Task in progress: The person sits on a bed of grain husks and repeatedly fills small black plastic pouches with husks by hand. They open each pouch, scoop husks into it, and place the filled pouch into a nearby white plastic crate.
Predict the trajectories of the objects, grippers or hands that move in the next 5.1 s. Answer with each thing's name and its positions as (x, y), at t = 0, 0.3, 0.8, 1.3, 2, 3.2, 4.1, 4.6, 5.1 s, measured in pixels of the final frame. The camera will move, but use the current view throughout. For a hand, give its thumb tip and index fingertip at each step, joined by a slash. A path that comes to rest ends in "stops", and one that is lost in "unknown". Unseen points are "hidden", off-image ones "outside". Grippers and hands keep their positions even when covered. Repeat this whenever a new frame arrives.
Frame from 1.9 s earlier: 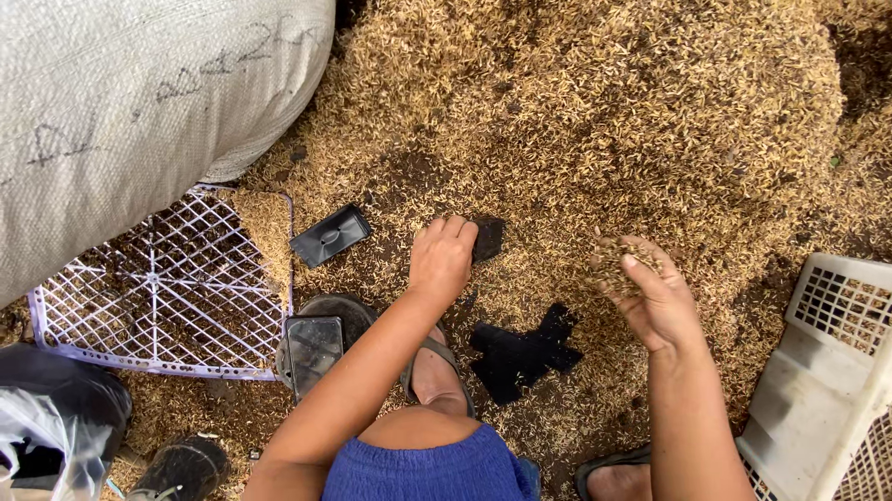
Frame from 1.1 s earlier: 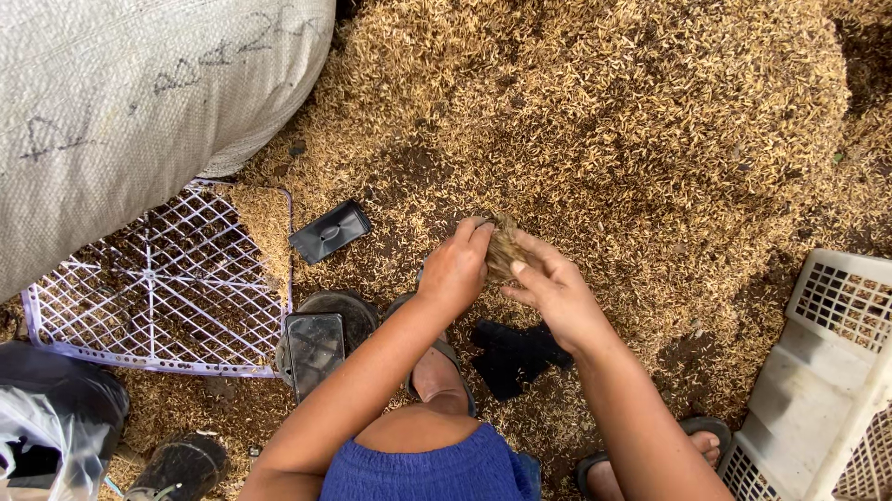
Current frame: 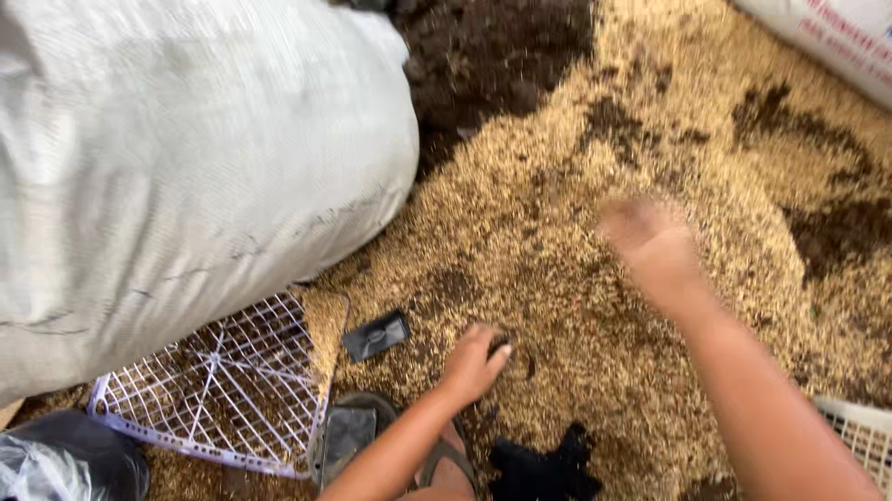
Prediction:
left hand: (509, 346)/(499, 331) (515, 361)/(496, 353) (507, 362)/(503, 345) (505, 356)/(505, 336) (512, 353)/(514, 343) (508, 345)/(510, 336) (520, 342)/(517, 340) (508, 327)/(509, 326) (523, 338)/(522, 333)
right hand: (610, 255)/(612, 238) (652, 289)/(666, 272) (626, 383)/(630, 366) (552, 386)/(536, 361) (531, 385)/(524, 365) (559, 385)/(588, 349) (532, 365)/(530, 351) (528, 372)/(542, 360) (524, 367)/(529, 349)

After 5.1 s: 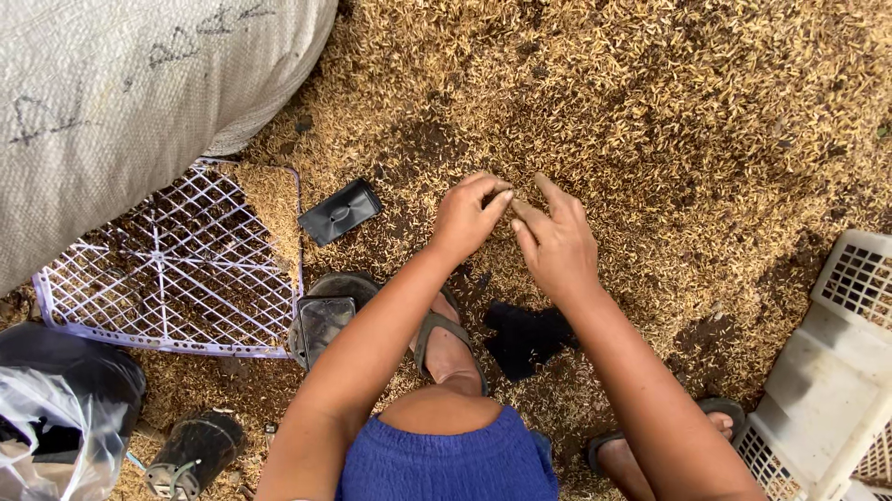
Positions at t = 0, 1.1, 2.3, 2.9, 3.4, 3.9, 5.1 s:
small black plastic pouch: (507, 212) (507, 210) (506, 217) (495, 215) (492, 223) (494, 227) (498, 218)
left hand: (511, 192)/(511, 186) (514, 192)/(516, 188) (513, 194)/(516, 192) (484, 207)/(482, 187) (485, 222)/(473, 200) (486, 211)/(477, 195) (500, 207)/(490, 186)
right hand: (513, 224)/(519, 204) (513, 227)/(516, 209) (510, 221)/(514, 211) (635, 241)/(631, 222) (553, 222)/(545, 196) (509, 244)/(509, 225) (500, 209)/(500, 194)

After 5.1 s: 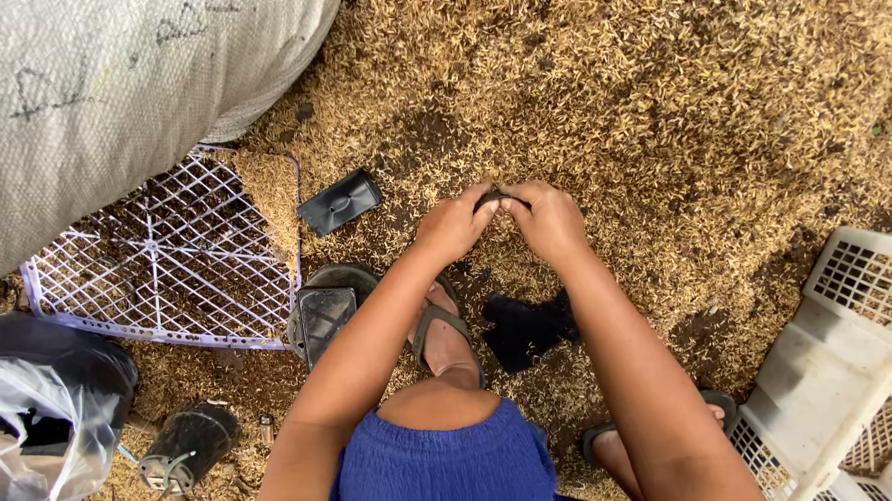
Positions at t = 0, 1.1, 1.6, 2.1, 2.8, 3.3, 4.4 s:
small black plastic pouch: (498, 212) (495, 212) (493, 201) (488, 205) (492, 212) (500, 208) outside
left hand: (501, 200)/(490, 179) (492, 212)/(485, 181) (495, 184)/(492, 175) (476, 194)/(477, 185) (485, 203)/(483, 181) (489, 205)/(484, 178) (553, 178)/(599, 129)
right hand: (500, 202)/(500, 187) (616, 241)/(660, 212) (664, 235)/(662, 229) (586, 211)/(600, 177) (499, 228)/(497, 195) (491, 219)/(506, 181) outside

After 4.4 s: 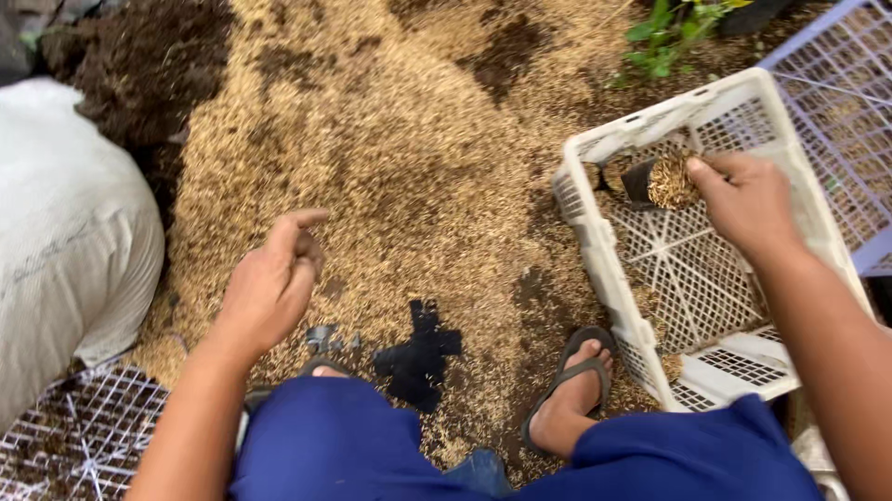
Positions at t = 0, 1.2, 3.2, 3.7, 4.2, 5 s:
small black plastic pouch: (662, 182) (624, 207) hidden hidden hidden (636, 206)
left hand: (315, 261)/(326, 223) (419, 306)/(424, 254) unknown
right hand: (683, 166)/(692, 168) (622, 193)/(632, 194) (463, 343)/(458, 302) (459, 326)/(461, 315) (443, 215)/(439, 208) (433, 216)/(433, 212)

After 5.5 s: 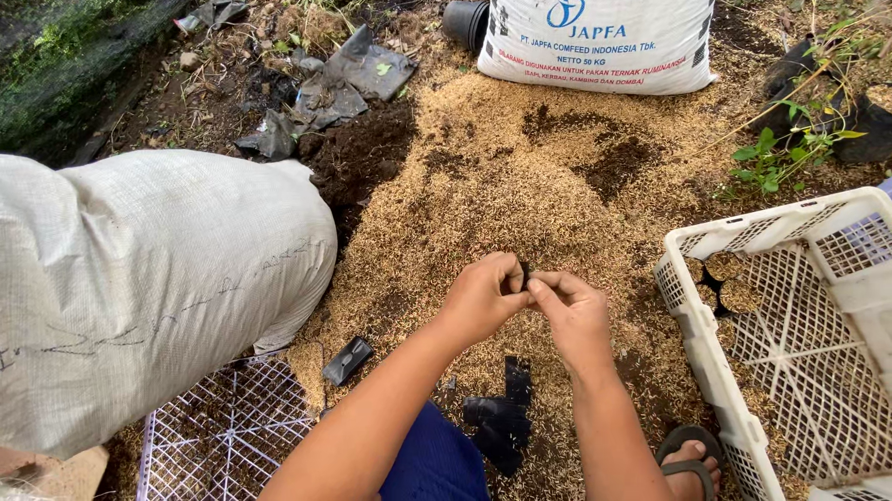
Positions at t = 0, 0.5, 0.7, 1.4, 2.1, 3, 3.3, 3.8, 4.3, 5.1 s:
small black plastic pouch: (524, 277) (536, 278) (529, 283) (524, 278) (519, 295) (525, 295) (525, 303) (521, 296) (524, 298) (509, 270)
left hand: (532, 295)/(506, 290) (527, 283)/(524, 272) (518, 282)/(513, 276) (498, 286)/(499, 259) (491, 294)/(495, 262) (501, 295)/(504, 263) (503, 308)/(507, 275) (496, 300)/(500, 294) (505, 299)/(504, 284) (489, 268)/(490, 265)
right hand: (533, 284)/(529, 277) (538, 286)/(536, 282) (540, 285)/(538, 282) (548, 289)/(550, 281) (544, 309)/(542, 289) (536, 299)/(543, 279) (543, 301)/(543, 278) (528, 301)/(543, 279) (533, 298)/(539, 285) (490, 308)/(496, 285)

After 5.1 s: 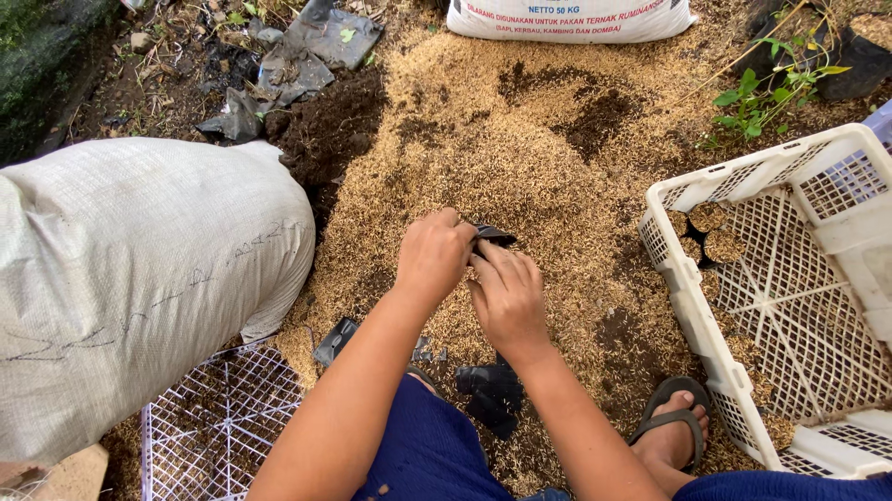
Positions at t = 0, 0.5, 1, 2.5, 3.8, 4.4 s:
small black plastic pouch: (489, 239) (492, 255) (506, 241) (518, 253) (525, 249) (517, 253)
left hand: (468, 238)/(469, 236) (476, 253)/(478, 250) (507, 265)/(514, 248) (489, 238)/(483, 240) (488, 251)/(489, 242) (505, 262)/(505, 256)
right hand: (471, 279)/(476, 255) (481, 276)/(490, 254) (484, 276)/(489, 266) (504, 272)/(506, 251) (512, 269)/(510, 257) (493, 278)/(495, 272)

